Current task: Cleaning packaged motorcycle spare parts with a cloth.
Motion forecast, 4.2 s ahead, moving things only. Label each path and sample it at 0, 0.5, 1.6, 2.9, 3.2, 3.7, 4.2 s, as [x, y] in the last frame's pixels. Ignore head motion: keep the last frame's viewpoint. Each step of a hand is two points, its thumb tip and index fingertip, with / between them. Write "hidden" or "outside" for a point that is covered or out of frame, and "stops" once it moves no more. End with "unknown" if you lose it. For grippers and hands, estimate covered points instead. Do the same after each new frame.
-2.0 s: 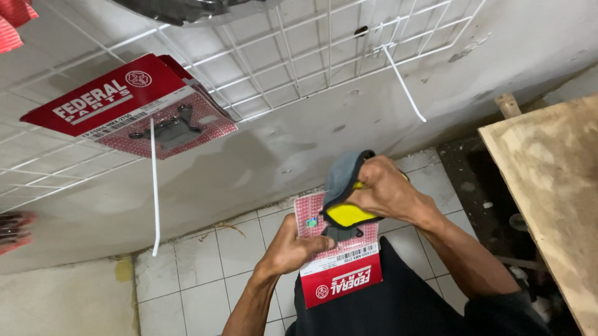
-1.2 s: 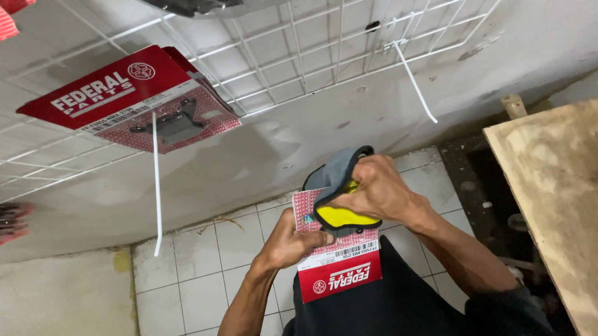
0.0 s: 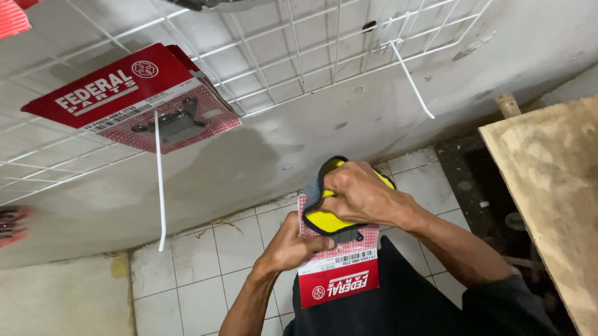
red Federal Parts brake pad package: [338, 243] [312, 229] [321, 248] [310, 237] [290, 220] [300, 210] [299, 217]
yellow and gray cloth: [335, 196] [353, 207] [353, 192] [344, 206] [356, 224] [344, 247] [357, 224]
left hand: [331, 250]/[336, 239] [315, 234]/[301, 231] [317, 251]/[309, 245] [311, 244]/[293, 243] [292, 229]/[278, 229] [298, 222]/[278, 212] [298, 224]/[278, 218]
right hand: [314, 206]/[334, 203] [345, 203]/[343, 199] [338, 195]/[335, 187] [333, 201]/[332, 196] [341, 222]/[346, 218] [337, 232]/[339, 226] [353, 202]/[353, 207]

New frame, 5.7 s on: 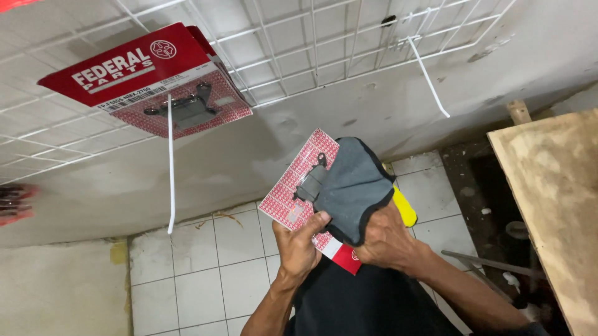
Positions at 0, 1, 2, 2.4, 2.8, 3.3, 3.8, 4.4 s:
red Federal Parts brake pad package: [324, 202] [336, 219] [322, 212] [339, 222] [346, 240] [297, 208] [303, 195] [330, 212]
yellow and gray cloth: [357, 189] [348, 181] [364, 181] [354, 186] [343, 194] [359, 194] [386, 202] [394, 179]
left hand: [327, 216]/[312, 198] [336, 234]/[331, 212] [325, 233]/[315, 208] [335, 244]/[331, 228] [339, 249]/[335, 233] [296, 232]/[286, 219] [305, 216]/[283, 196] [288, 237]/[321, 200]
right hand: [345, 212]/[344, 210] [342, 221]/[343, 220] [344, 206]/[341, 197] [337, 232]/[343, 232] [329, 223]/[333, 217] [350, 205]/[346, 197] [369, 203]/[363, 186] [371, 189]/[371, 170]

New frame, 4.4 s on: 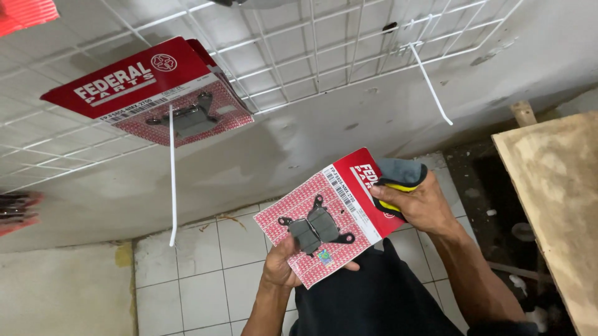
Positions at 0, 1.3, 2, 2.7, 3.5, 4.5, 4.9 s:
red Federal Parts brake pad package: [332, 217] [319, 200] [323, 195] [310, 189] [307, 181] [303, 184] [319, 194]
yellow and gray cloth: [397, 183] [356, 192] [358, 192] [354, 206] [359, 207] [359, 211] [376, 200]
left hand: [290, 242]/[323, 205] [280, 225]/[310, 197] [286, 222]/[318, 201] [257, 215]/[302, 182] [282, 212]/[306, 189] [299, 219]/[290, 193] [306, 229]/[295, 199]
right hand: [374, 193]/[374, 174] [336, 225]/[340, 206] [343, 237]/[344, 224] [332, 253]/[332, 237] [330, 237]/[330, 218] [331, 227]/[343, 209] [369, 186]/[369, 188]

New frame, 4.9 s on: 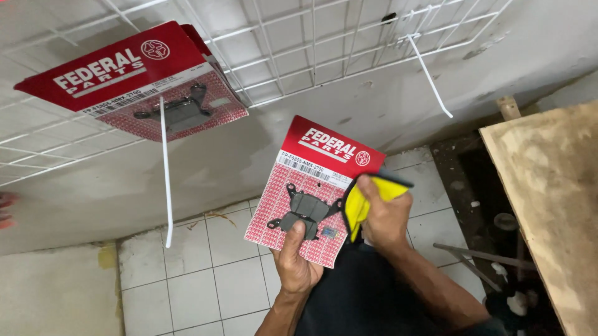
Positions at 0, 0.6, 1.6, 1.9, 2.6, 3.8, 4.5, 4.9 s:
red Federal Parts brake pad package: [313, 193] [329, 220] [341, 219] [336, 219] [329, 214] [329, 229] [309, 208] [301, 208]
yellow and gray cloth: [370, 198] [386, 194] [392, 191] [399, 184] [367, 188] [359, 182] [374, 210] [370, 211]
left hand: [301, 229]/[289, 199] [305, 238]/[305, 221] [315, 234]/[317, 217] [309, 234]/[315, 211] [312, 228]/[313, 211] [310, 242]/[300, 253] [289, 223]/[287, 215] [279, 223]/[277, 216]
right hand: [363, 184]/[363, 186] [370, 193]/[376, 189] [371, 190]/[382, 190] [386, 172]/[393, 182] [345, 223]/[352, 218] [343, 179]/[358, 191] [361, 202]/[367, 210] [357, 208]/[361, 216]

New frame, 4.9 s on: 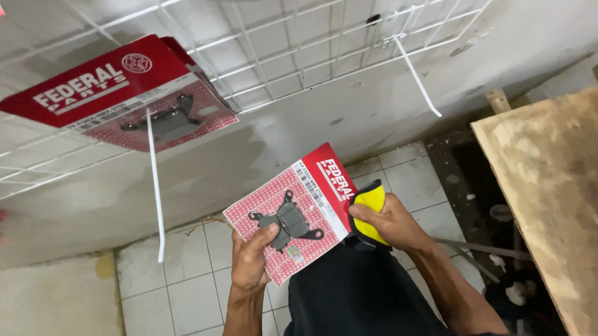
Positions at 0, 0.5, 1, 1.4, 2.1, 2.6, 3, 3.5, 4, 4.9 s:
red Federal Parts brake pad package: [297, 214] [294, 197] [329, 209] [324, 205] [337, 198] [326, 213] [321, 185] [332, 190] [364, 206] [348, 241]
yellow and gray cloth: [368, 213] [392, 239] [357, 208] [355, 213] [340, 210] [353, 172] [358, 239] [387, 222] [421, 215] [413, 226]
left hand: [275, 230]/[273, 223] [276, 226]/[273, 197] [294, 225]/[314, 213] [277, 223]/[307, 202] [288, 214]/[323, 203] [277, 226]/[308, 200] [257, 233]/[285, 190] [279, 232]/[300, 191] [295, 261]/[320, 218] [308, 271]/[317, 252]
right hand: [355, 210]/[358, 218] [401, 267]/[399, 237] [337, 217]/[336, 210] [347, 209]/[345, 200] [329, 215]/[324, 208] [335, 176]/[332, 179] [360, 199]/[353, 213] [381, 207]/[376, 192] [411, 193]/[408, 189] [400, 206]/[405, 215]

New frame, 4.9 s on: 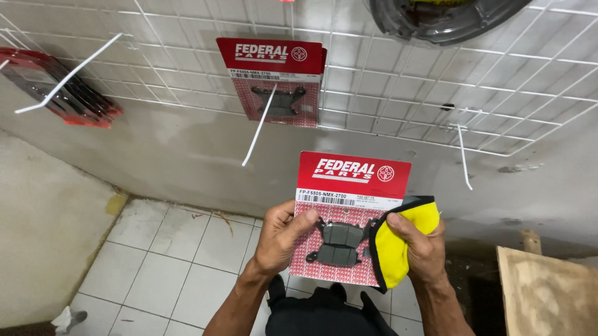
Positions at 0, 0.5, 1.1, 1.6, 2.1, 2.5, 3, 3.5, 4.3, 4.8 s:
red Federal Parts brake pad package: [347, 220] [314, 213] [256, 187] [375, 162] [281, 158] [260, 158] [258, 160] [256, 151] [272, 94] [275, 90]
yellow and gray cloth: [398, 239] [376, 214] [324, 190] [416, 198] [340, 174] [319, 171] [315, 171] [313, 165] [313, 120] [328, 138]
left hand: [312, 218]/[324, 211] [272, 223]/[283, 211] [210, 191]/[220, 185] [205, 167]/[208, 127] [198, 153]/[235, 130] [185, 152]/[237, 134] [181, 145]/[231, 128] [174, 139]/[223, 122] [240, 103]/[243, 103] [246, 101]/[249, 101]
right hand: [395, 221]/[395, 227] [369, 205]/[368, 198] [317, 173]/[318, 159] [419, 173]/[434, 145] [336, 152]/[343, 133] [316, 150]/[318, 137] [312, 150]/[314, 137] [308, 145]/[311, 135] [307, 96]/[311, 94] [335, 111]/[336, 118]

